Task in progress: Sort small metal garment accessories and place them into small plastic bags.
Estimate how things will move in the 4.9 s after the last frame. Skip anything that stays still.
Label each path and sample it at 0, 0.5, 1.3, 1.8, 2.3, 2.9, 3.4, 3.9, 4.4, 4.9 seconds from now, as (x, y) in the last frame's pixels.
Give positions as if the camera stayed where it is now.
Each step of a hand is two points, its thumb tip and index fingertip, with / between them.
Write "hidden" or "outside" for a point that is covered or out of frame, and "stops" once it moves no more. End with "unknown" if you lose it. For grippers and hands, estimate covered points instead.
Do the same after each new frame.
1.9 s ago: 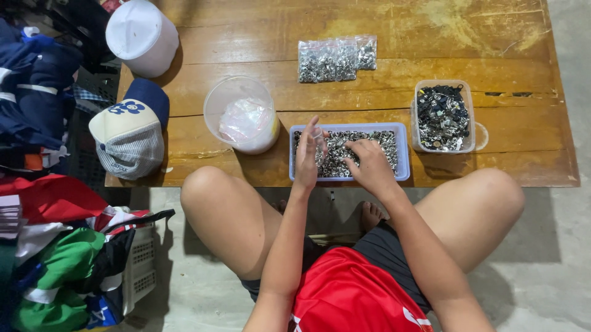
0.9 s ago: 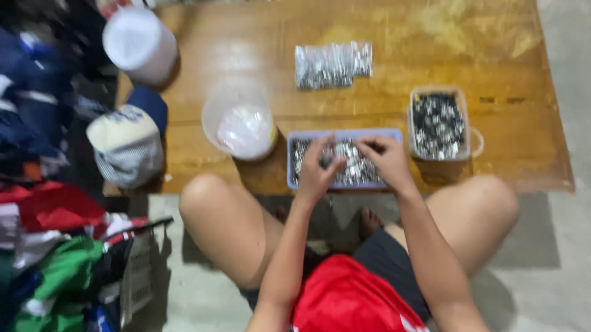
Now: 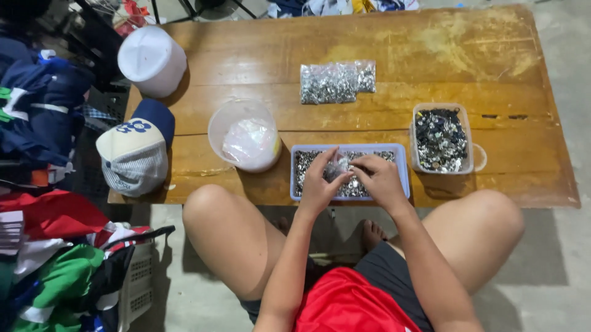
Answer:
left hand: (354, 175)/(338, 147) (355, 176)/(342, 148) (357, 174)/(345, 150) (357, 171)/(344, 150) (350, 166)/(339, 145) (336, 172)/(330, 154) (346, 177)/(340, 172) (348, 177)/(345, 170) (339, 174)/(337, 167) (335, 170)/(339, 156)
right hand: (352, 169)/(349, 163) (358, 173)/(350, 164) (353, 162)/(341, 159) (348, 165)/(336, 159) (373, 156)/(366, 143) (340, 174)/(343, 156) (337, 183)/(332, 165) (335, 186)/(336, 171) (350, 184)/(346, 161) (345, 178)/(344, 169)

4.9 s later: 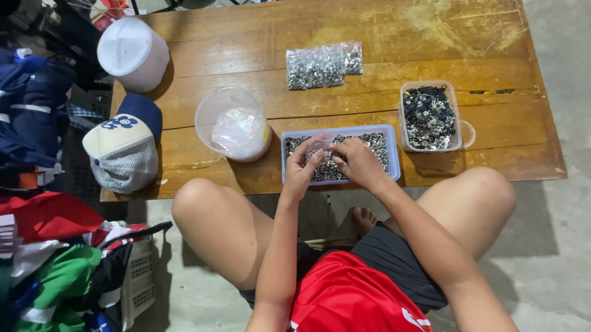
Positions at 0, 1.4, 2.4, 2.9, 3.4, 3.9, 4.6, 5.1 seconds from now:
small clear zip bag of metal fasteners: (318, 152) (322, 156) (324, 158) (327, 159) (327, 161) (327, 160) (328, 161) (330, 166)
left hand: (322, 150)/(325, 136) (337, 160)/(332, 138) (345, 174)/(336, 140) (345, 166)/(334, 142) (342, 166)/(335, 142) (344, 169)/(335, 140) (343, 169)/(336, 145) (343, 172)/(341, 148)
right hand: (334, 159)/(333, 150) (345, 157)/(338, 147) (344, 148)/(341, 134) (338, 153)/(332, 145) (339, 157)/(334, 151) (340, 155)/(334, 152) (340, 157)/(337, 156) (337, 163)/(337, 156)

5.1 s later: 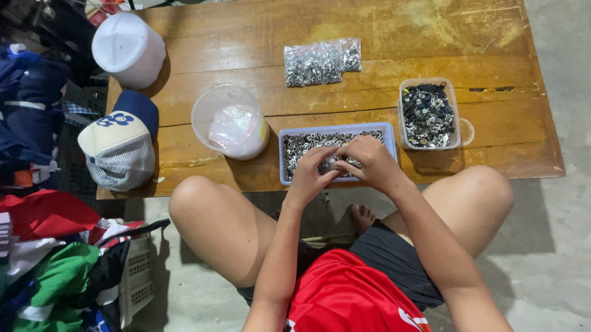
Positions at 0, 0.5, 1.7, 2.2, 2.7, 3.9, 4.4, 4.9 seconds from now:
small clear zip bag of metal fasteners: (328, 164) (326, 161) (321, 144) (326, 147) (330, 147) (312, 152) (321, 147) (330, 149)
left hand: (342, 171)/(339, 146) (341, 166)/(334, 141) (330, 154)/(322, 139) (335, 159)/(329, 142) (328, 151)/(328, 144) (296, 143)/(317, 134) (318, 149)/(325, 130) (340, 154)/(331, 128)
right hand: (335, 162)/(335, 155) (336, 154)/(332, 150) (332, 161)/(330, 137) (337, 154)/(334, 149) (333, 163)/(331, 153) (340, 157)/(339, 144) (337, 159)/(337, 148) (341, 150)/(342, 146)

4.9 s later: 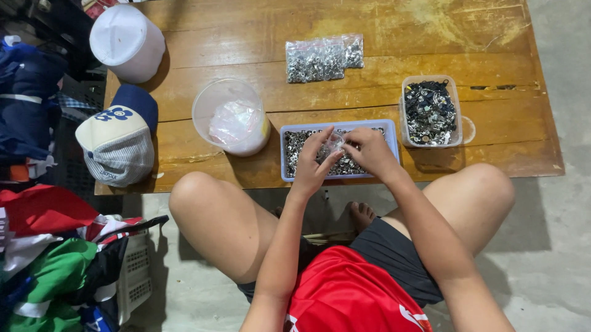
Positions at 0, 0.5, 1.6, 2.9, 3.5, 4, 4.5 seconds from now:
left hand: (342, 151)/(333, 125) (349, 155)/(340, 127) (345, 155)/(335, 128) (344, 151)/(332, 128) (334, 146)/(319, 126) stops
right hand: (342, 147)/(344, 143) (354, 140)/(352, 130) (349, 136)/(341, 122) (342, 136)/(339, 129) (345, 156)/(346, 155) (349, 145)/(345, 138) (359, 129)/(355, 132)

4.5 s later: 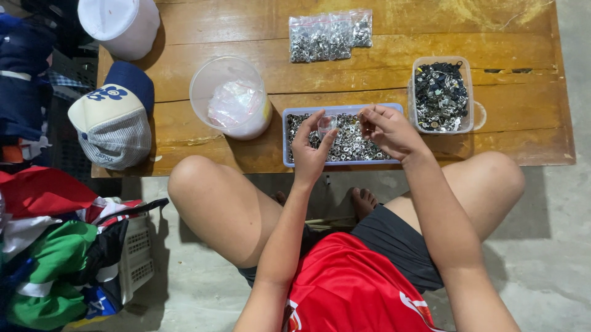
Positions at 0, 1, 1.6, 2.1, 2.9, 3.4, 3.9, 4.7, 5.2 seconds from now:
small clear zip bag of metal fasteners: (324, 128) (326, 129) (327, 129) (329, 129) (328, 136) (342, 131) (341, 136) (346, 153) (347, 155)
small silver metal piece: (366, 113) (373, 108) (383, 102) (430, 99) hidden hidden hidden hidden hidden
left hand: (338, 130)/(324, 109) (339, 131)/(325, 111) (339, 132)/(326, 111) (341, 133)/(328, 112) (344, 139)/(327, 115) (347, 145)/(335, 122) (347, 150)/(336, 121) (351, 164)/(346, 135) (350, 163)/(344, 143)
right hand: (365, 113)/(360, 117) (377, 95)/(378, 119) (386, 101)/(388, 116) (431, 105)/(430, 96) (354, 148)/(348, 122) (337, 150)/(336, 123) (346, 143)/(344, 141) (349, 155)/(351, 160) (349, 155)/(352, 160)

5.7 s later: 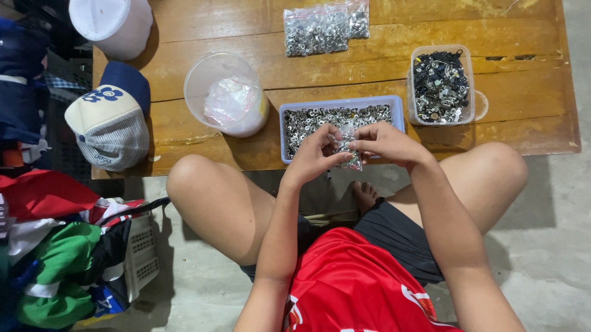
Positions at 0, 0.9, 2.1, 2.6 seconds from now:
small clear zip bag of metal fasteners: (347, 147) (348, 147) (338, 125) (340, 125)
left hand: (350, 156)/(341, 138) (351, 156)/(348, 133) (340, 133)/(336, 126) (344, 137)/(337, 124)
right hand: (350, 147)/(351, 152) (351, 147)/(348, 150) (345, 143)/(342, 114) (343, 141)/(340, 121)

